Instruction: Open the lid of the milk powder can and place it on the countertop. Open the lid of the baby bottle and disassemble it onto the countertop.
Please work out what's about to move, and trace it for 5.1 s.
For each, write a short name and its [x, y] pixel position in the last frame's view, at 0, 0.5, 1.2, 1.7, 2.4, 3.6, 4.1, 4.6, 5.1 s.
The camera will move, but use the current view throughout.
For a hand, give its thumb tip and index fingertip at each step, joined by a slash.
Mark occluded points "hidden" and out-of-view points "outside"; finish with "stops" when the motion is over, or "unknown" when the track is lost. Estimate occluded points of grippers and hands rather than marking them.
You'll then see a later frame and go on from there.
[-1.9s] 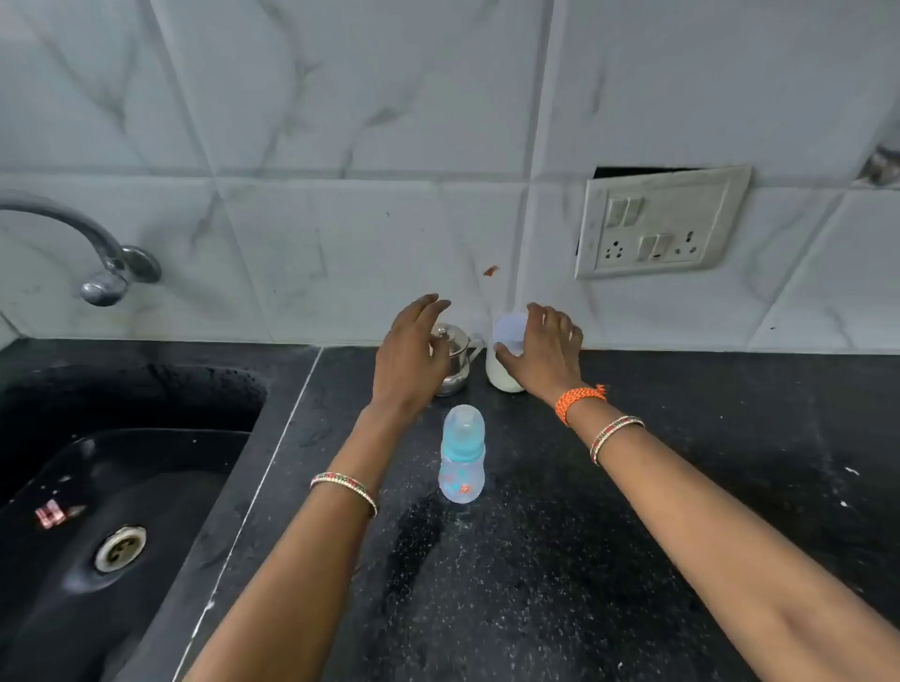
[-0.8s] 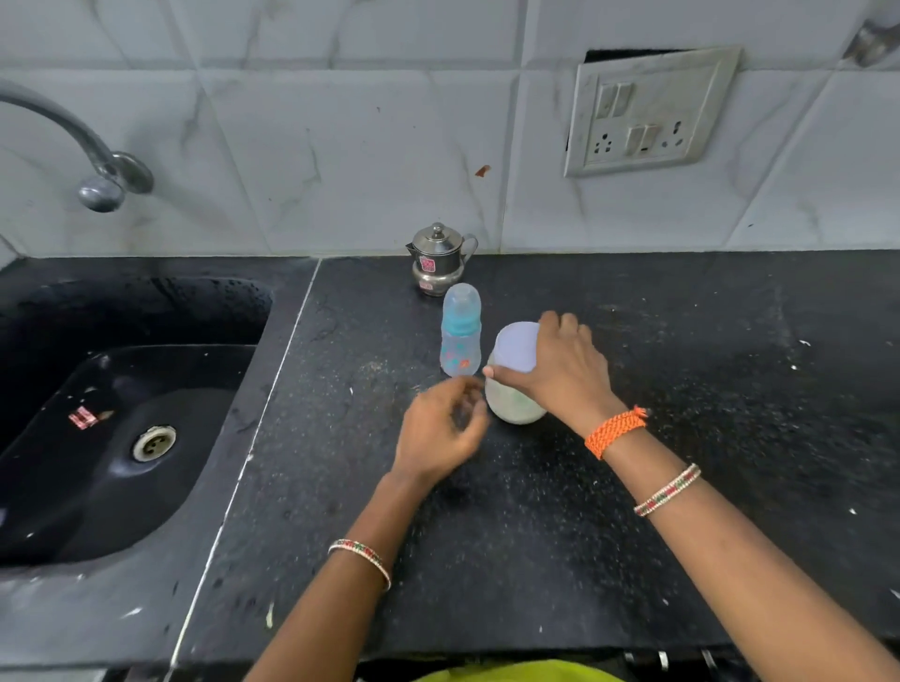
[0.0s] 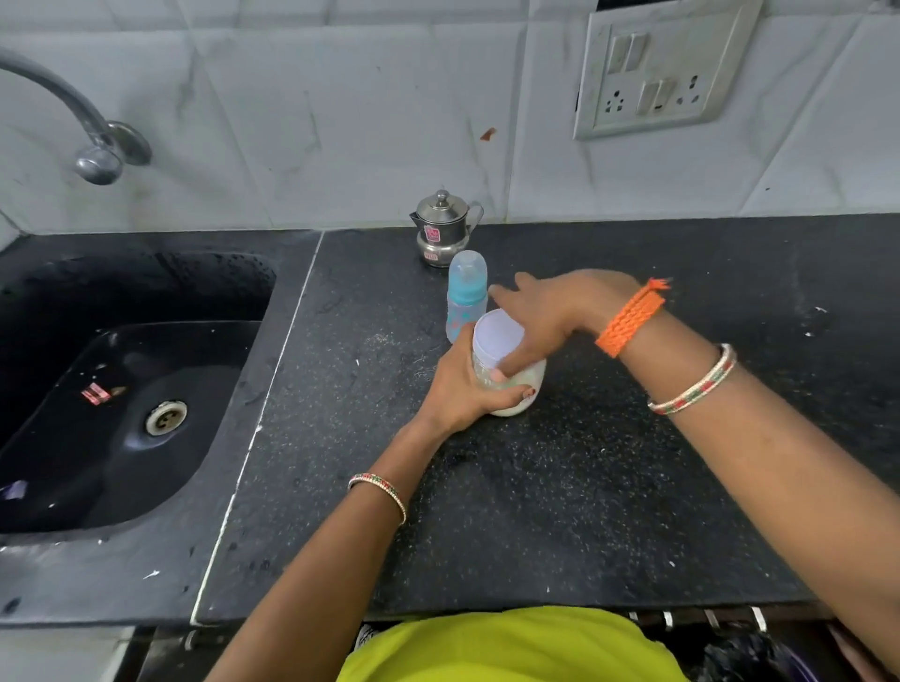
clear milk powder jar: [512, 380] [509, 379] [509, 377] [510, 374] [519, 372] [547, 313] [544, 301] stops
lavender jar lid: [499, 335] [489, 342] [501, 334] [504, 331] [510, 330] [563, 255] [578, 369] [548, 395] [548, 395]
translucent baby bottle: [463, 319] [463, 319] [463, 319] [463, 319] [463, 319] [463, 319] [463, 319] [463, 319] [445, 339]
clear bottle cap: [468, 269] [468, 269] [468, 269] [468, 269] [468, 269] [468, 269] [468, 269] [468, 269] [442, 278]
teal bottle ring with nipple: [467, 288] [467, 288] [467, 288] [467, 288] [467, 288] [467, 288] [467, 288] [467, 288] [439, 307]
left hand: [529, 392]/[501, 326] [527, 390]/[498, 330] [528, 390]/[500, 335] [529, 389]/[500, 328] [536, 388]/[504, 322] [564, 340]/[512, 273] [506, 371]/[507, 338] [457, 354]/[460, 327] [467, 331]/[431, 290]
right hand: [501, 371]/[499, 300] [486, 343]/[466, 315] [465, 338]/[507, 308] [472, 341]/[517, 311] [512, 371]/[479, 289] [539, 273]/[579, 217] [544, 372]/[572, 338] [517, 339]/[528, 335] [424, 269]/[448, 273]

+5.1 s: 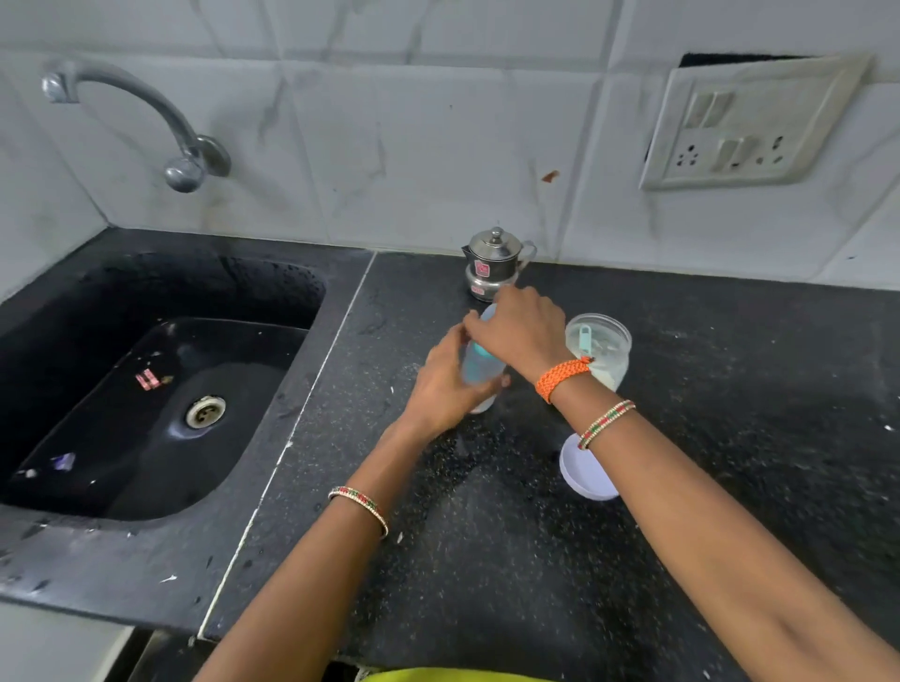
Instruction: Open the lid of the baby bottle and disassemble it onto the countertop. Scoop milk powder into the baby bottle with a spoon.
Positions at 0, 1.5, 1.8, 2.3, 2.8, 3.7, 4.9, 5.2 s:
translucent baby bottle: [482, 380] [398, 373] [415, 365] [397, 417] [397, 393] [433, 417] [414, 396] [414, 396]
clear bottle cap: [488, 319] hidden hidden hidden [474, 355] stops
teal bottle ring with nipple: [481, 347] [401, 346] [430, 327] [412, 325] [386, 321] [459, 332] [494, 430] [494, 430]
left hand: [507, 377]/[475, 329] [424, 374]/[391, 359] [446, 374]/[410, 354] [426, 395]/[463, 388] [412, 358]/[445, 355] [433, 420]/[437, 381] [539, 350]/[537, 304] [569, 369]/[547, 311]
right hand: [471, 310]/[494, 315] [402, 327]/[420, 337] [395, 322]/[429, 348] [365, 345]/[416, 342] [410, 324]/[402, 293] [452, 343]/[446, 324] [615, 319]/[616, 324] [575, 339]/[597, 329]

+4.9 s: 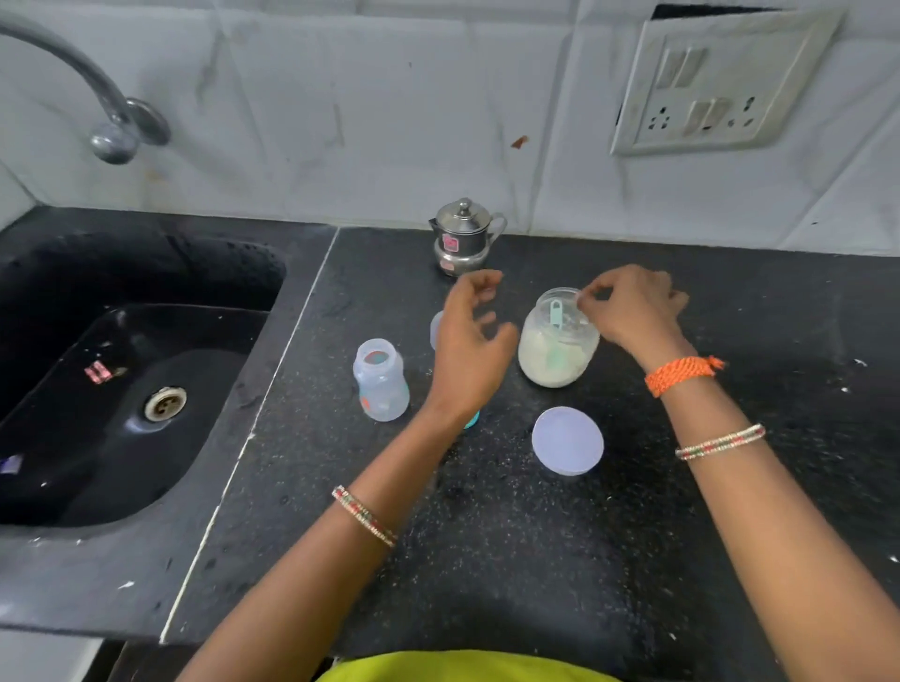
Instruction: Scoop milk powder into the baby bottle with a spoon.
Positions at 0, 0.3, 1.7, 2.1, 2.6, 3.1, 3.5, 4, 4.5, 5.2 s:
mint green measuring scoop: [555, 316] [555, 316] [569, 322] [567, 321] [567, 324] [590, 294] [517, 273] [393, 326] [378, 352] [385, 360]
left hand: [507, 328]/[503, 279] [539, 346]/[516, 287] [522, 354]/[526, 309] [508, 358]/[512, 313] [504, 360]/[510, 316] [495, 341]/[503, 296] [383, 301]/[389, 253] [332, 397]/[327, 338] [396, 391]/[372, 353] [391, 402]/[368, 359]
right hand: [584, 292]/[585, 297] [545, 314]/[567, 303] [572, 316]/[595, 328] [573, 312]/[587, 318] [573, 314]/[582, 317] [613, 273]/[619, 285] [542, 253]/[541, 255] [400, 301]/[404, 310] [390, 350]/[387, 348] [409, 348]/[393, 350]

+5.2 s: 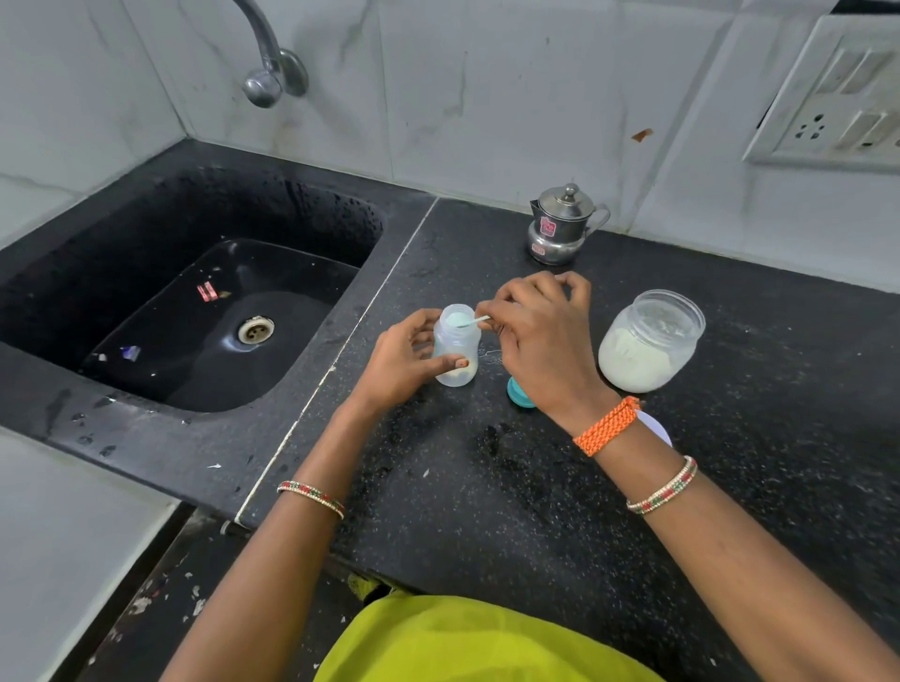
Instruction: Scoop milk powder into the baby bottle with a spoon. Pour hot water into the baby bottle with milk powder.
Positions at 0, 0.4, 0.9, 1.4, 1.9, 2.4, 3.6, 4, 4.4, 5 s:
translucent baby bottle: [456, 346] [447, 331] [436, 326] [474, 316] [495, 335] stops
mint green measuring scoop: [472, 321] [472, 322] [487, 289] [619, 262] [690, 324] [658, 329] [669, 334] stops
small steel kettle: [560, 225] [560, 225] [560, 225] [560, 225] [560, 225] [560, 225] [580, 215] [592, 235] [573, 299] [576, 301]
left hand: [467, 364]/[452, 320] [465, 357]/[448, 306] [451, 342]/[425, 300] [479, 325]/[459, 294] [500, 351]/[489, 307] [491, 287]/[475, 229] [548, 216]/[535, 175] [510, 325]/[493, 274] [502, 357]/[489, 313] [500, 360]/[487, 316]
right hand: [502, 311]/[483, 312] [502, 314]/[484, 310] [515, 288]/[504, 285] [654, 261]/[642, 261] [721, 313]/[716, 323] [665, 314]/[664, 333] [609, 222]/[630, 217] [631, 222]/[653, 220] [605, 281]/[622, 271] [597, 279]/[609, 266]

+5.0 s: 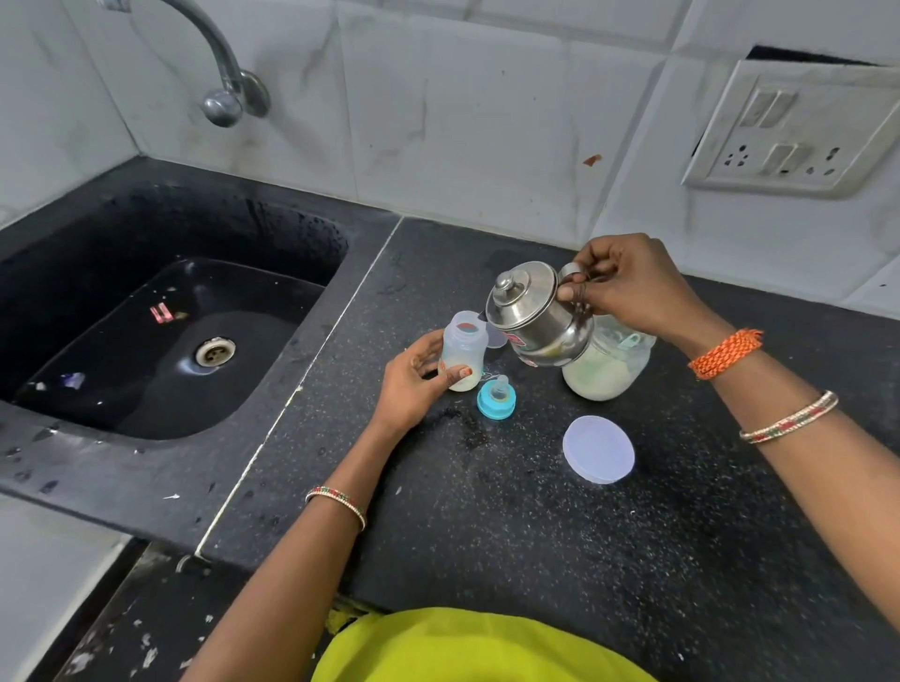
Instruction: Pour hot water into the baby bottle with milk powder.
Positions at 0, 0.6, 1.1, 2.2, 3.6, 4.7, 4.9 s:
left hand: [468, 373]/[455, 331] [467, 372]/[453, 333] [466, 373]/[452, 334] [467, 373]/[452, 331] [431, 360]/[443, 338] [425, 371]/[441, 342] [424, 372]/[441, 343]
right hand: [557, 294]/[567, 281] [552, 293]/[560, 277] [544, 287]/[554, 271] [544, 277]/[551, 252] [552, 275]/[562, 247] [555, 274]/[567, 245] [558, 267]/[570, 239]

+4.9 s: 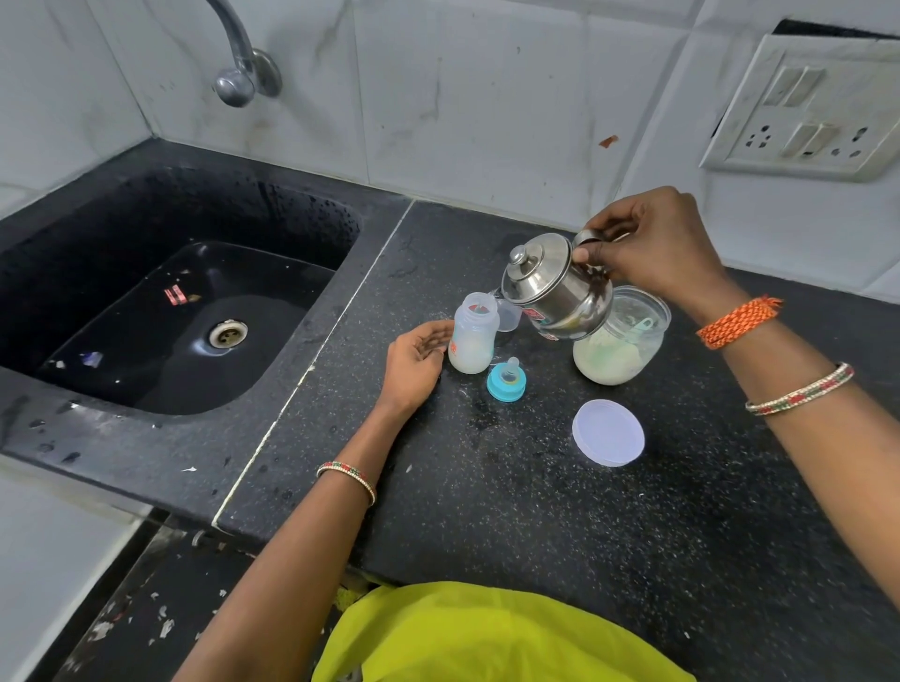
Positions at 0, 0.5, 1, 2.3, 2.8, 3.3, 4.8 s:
small steel kettle: [557, 287] [560, 282] [559, 285] [560, 286] [558, 287] [557, 287] [540, 222]
left hand: [434, 353]/[452, 325] [434, 354]/[452, 326] [434, 354]/[451, 326] [433, 356]/[451, 325] [432, 355]/[450, 326] [434, 356]/[452, 326] [519, 229]/[518, 222]
right hand: [573, 247]/[585, 218] [577, 244]/[590, 212] [574, 245]/[585, 214] [575, 245]/[588, 215] [571, 245]/[584, 216] [571, 248]/[584, 219] [570, 221]/[576, 213]

